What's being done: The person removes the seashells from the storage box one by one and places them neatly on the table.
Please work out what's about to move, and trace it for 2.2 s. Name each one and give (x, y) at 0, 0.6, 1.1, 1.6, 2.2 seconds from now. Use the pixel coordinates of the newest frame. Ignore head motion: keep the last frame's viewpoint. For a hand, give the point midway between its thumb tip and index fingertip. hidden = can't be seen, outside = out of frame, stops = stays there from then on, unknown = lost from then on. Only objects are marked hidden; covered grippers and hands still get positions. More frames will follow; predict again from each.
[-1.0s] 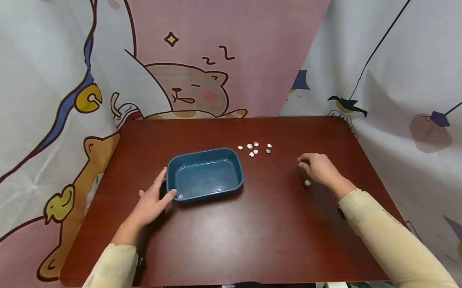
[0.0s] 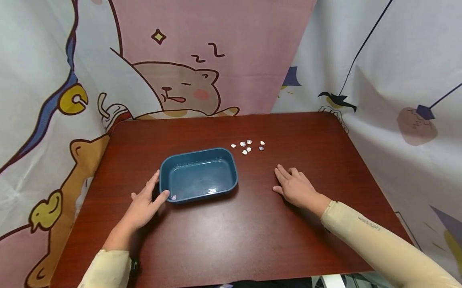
right hand: (281, 180) (283, 173) (259, 172) (295, 167) unknown

